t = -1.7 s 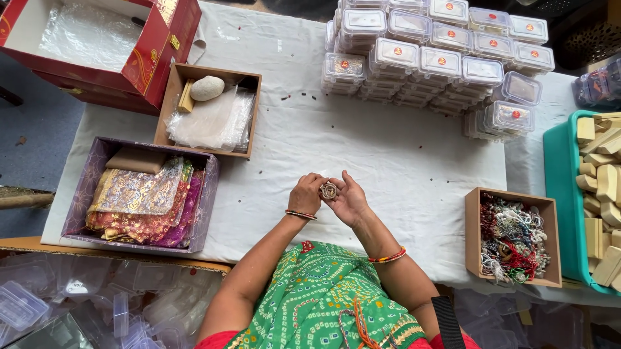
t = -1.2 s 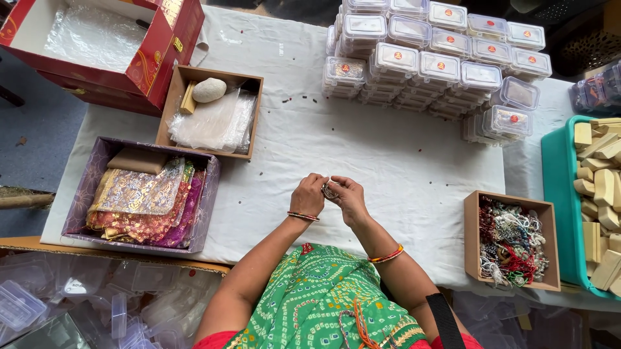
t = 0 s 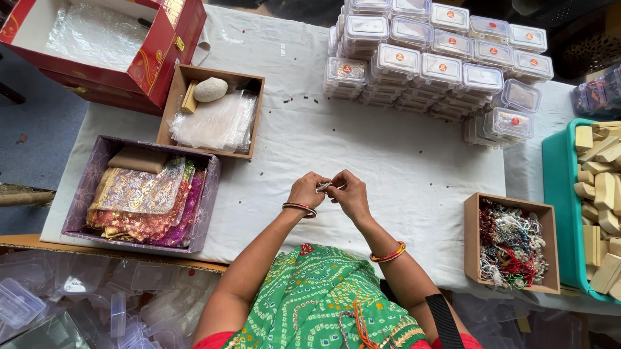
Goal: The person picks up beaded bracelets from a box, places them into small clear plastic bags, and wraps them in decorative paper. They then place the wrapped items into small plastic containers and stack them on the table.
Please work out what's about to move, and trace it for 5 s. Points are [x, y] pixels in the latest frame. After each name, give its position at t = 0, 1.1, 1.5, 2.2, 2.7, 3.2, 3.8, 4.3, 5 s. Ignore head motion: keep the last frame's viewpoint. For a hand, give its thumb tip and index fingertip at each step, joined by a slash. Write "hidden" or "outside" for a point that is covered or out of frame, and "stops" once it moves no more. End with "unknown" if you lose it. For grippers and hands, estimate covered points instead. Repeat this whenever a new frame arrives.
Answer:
coiled beaded bracelet: [325, 189] [324, 181] [326, 181] [327, 192] [325, 189] [329, 185] [338, 182] [334, 189] [342, 184]
small clear plastic bag: [326, 187] [324, 179] [327, 179] [337, 177] [331, 179] [338, 174] [343, 174] [338, 183] [341, 179]
left hand: [320, 192]/[328, 180] [323, 188]/[331, 177] [325, 183]/[333, 173] [329, 175]/[329, 174] [327, 177]/[325, 177] [328, 172]/[330, 173] [333, 177]/[327, 176] stops
right hand: [328, 185]/[332, 184] [327, 199]/[327, 188] [330, 194]/[328, 183] [340, 179]/[340, 177] [339, 178]/[337, 175] [343, 178]/[341, 172] stops

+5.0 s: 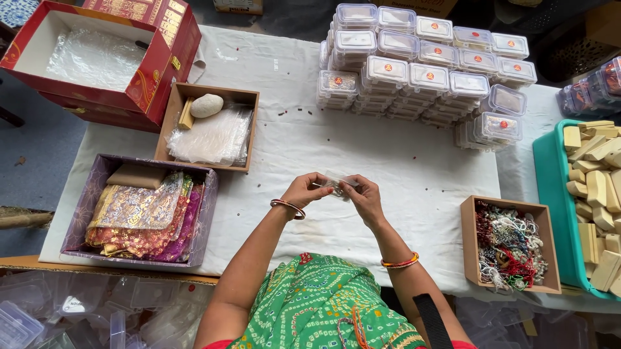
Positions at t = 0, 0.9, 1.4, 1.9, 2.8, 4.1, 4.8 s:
coiled beaded bracelet: [339, 192] [329, 195] [343, 208] [346, 208] hidden hidden hidden
small clear plastic bag: [338, 187] [328, 193] [343, 208] [346, 207] [365, 206] [343, 210] hidden
white and gold patterned pouch: [137, 207] [137, 207] [126, 206] [124, 205] [323, 188] stops
left hand: [330, 187]/[330, 186] [317, 187]/[319, 187] [194, 195]/[175, 180] [159, 206]/[157, 203] [297, 183]/[304, 171] [332, 206]/[325, 202] [324, 214]/[337, 197]
right hand: [342, 184]/[339, 182] [340, 185]/[333, 183] [344, 201]/[347, 195] [347, 201]/[348, 195] [365, 198]/[368, 190] [347, 218]/[344, 212] [337, 209]/[341, 206]

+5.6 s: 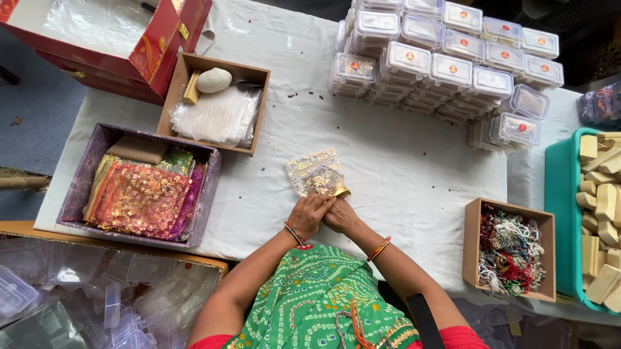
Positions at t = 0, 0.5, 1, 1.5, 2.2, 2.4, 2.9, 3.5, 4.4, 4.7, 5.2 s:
white and gold patterned pouch: [317, 175] [317, 175] [321, 173] [320, 176] [327, 173] [334, 175] [332, 188] [333, 189] [336, 182] stops
left hand: [319, 210]/[333, 196] [319, 211]/[333, 197] [319, 211]/[332, 198] [312, 209]/[314, 191] [308, 194]/[291, 166] [315, 190]/[318, 179] [304, 172]/[308, 168] [294, 175]/[298, 176] [327, 198]/[322, 188] [323, 193]/[323, 188] [318, 190]/[320, 187]
right hand: [318, 208]/[312, 195] [311, 192]/[308, 173] [314, 192]/[314, 175] [323, 231]/[322, 222] [346, 175]/[337, 170] [362, 156]/[351, 152] [361, 178]/[358, 164] [365, 187]/[359, 184] [331, 190]/[331, 186] [336, 190]/[333, 184] [336, 193]/[332, 186]

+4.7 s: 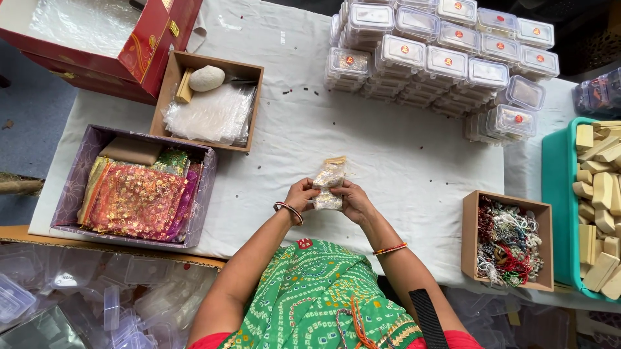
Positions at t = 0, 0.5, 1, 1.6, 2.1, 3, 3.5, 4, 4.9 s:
white and gold patterned pouch: [329, 183] [330, 182] [328, 184] [328, 187] [330, 192] [325, 198] [325, 197] [322, 191] [350, 193]
left hand: [319, 192]/[319, 187] [315, 190]/[316, 186] [313, 177]/[323, 182] [322, 192]/[323, 184] [320, 196]/[322, 192] [325, 192]/[323, 189] [325, 189]/[325, 184] [318, 195]/[313, 170] [145, 286]/[110, 289]
right hand: [332, 189]/[330, 183] [332, 192]/[328, 185] [330, 194]/[327, 189] [331, 192]/[328, 184] [331, 196]/[331, 181] [330, 196]/[329, 186] [332, 192]/[328, 188] [330, 183]/[328, 182] [358, 187]/[357, 187]

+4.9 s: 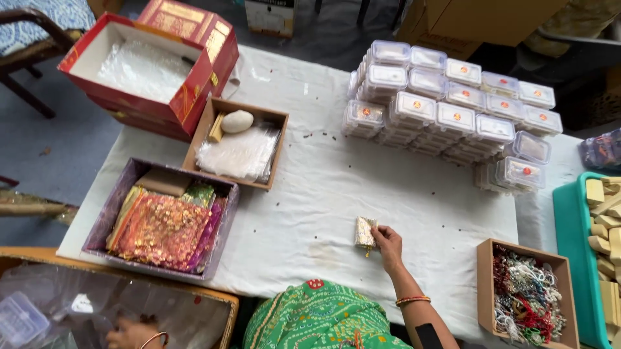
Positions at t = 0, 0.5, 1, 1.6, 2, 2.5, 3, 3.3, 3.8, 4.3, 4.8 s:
white and gold patterned pouch: [366, 233] [365, 230] [363, 227] [413, 196] [408, 202] [406, 198] [383, 206] [391, 205] [392, 219] [356, 241] [352, 241]
small clear lidded plastic container: hidden hidden [97, 273] [379, 218] [386, 216] [376, 207] [379, 223] [383, 229] [355, 232] stops
right hand: [374, 227]/[373, 227] [373, 225]/[371, 225] [370, 223]/[369, 223] [410, 215]/[416, 203] [403, 222]/[409, 211] [397, 212]/[401, 208] [376, 239]/[383, 214] [396, 224]/[392, 215] [401, 224]/[401, 215] [359, 233]/[353, 231] [360, 237]/[361, 238]

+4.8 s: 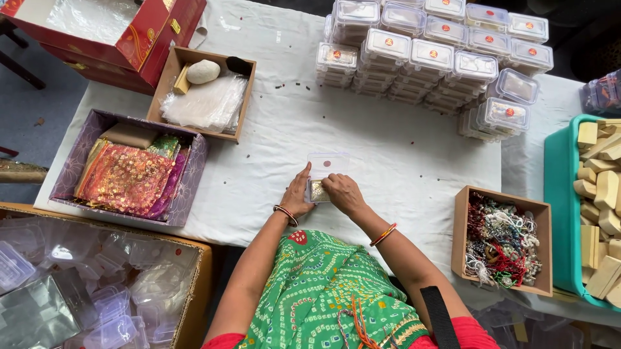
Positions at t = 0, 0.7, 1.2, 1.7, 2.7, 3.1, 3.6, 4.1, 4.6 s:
small clear lidded plastic container: [327, 185] [329, 187] [333, 185] [336, 187] [346, 186] [366, 164] [329, 121] [291, 53] [326, 53]
left hand: [314, 205]/[308, 162] [316, 203]/[317, 177] [323, 197]/[322, 176] [331, 197]/[327, 176] [329, 195]/[335, 183] [325, 198]/[324, 169] [302, 176]/[291, 152] [306, 179]/[297, 156] [304, 179]/[294, 157]
right hand: [327, 186]/[329, 187] [342, 213]/[342, 198] [346, 197]/[352, 171] [350, 198]/[353, 178] [353, 195]/[367, 176] [375, 169]/[384, 166] [348, 122]/[349, 120] [305, 62]/[309, 63] [338, 68]/[343, 70]

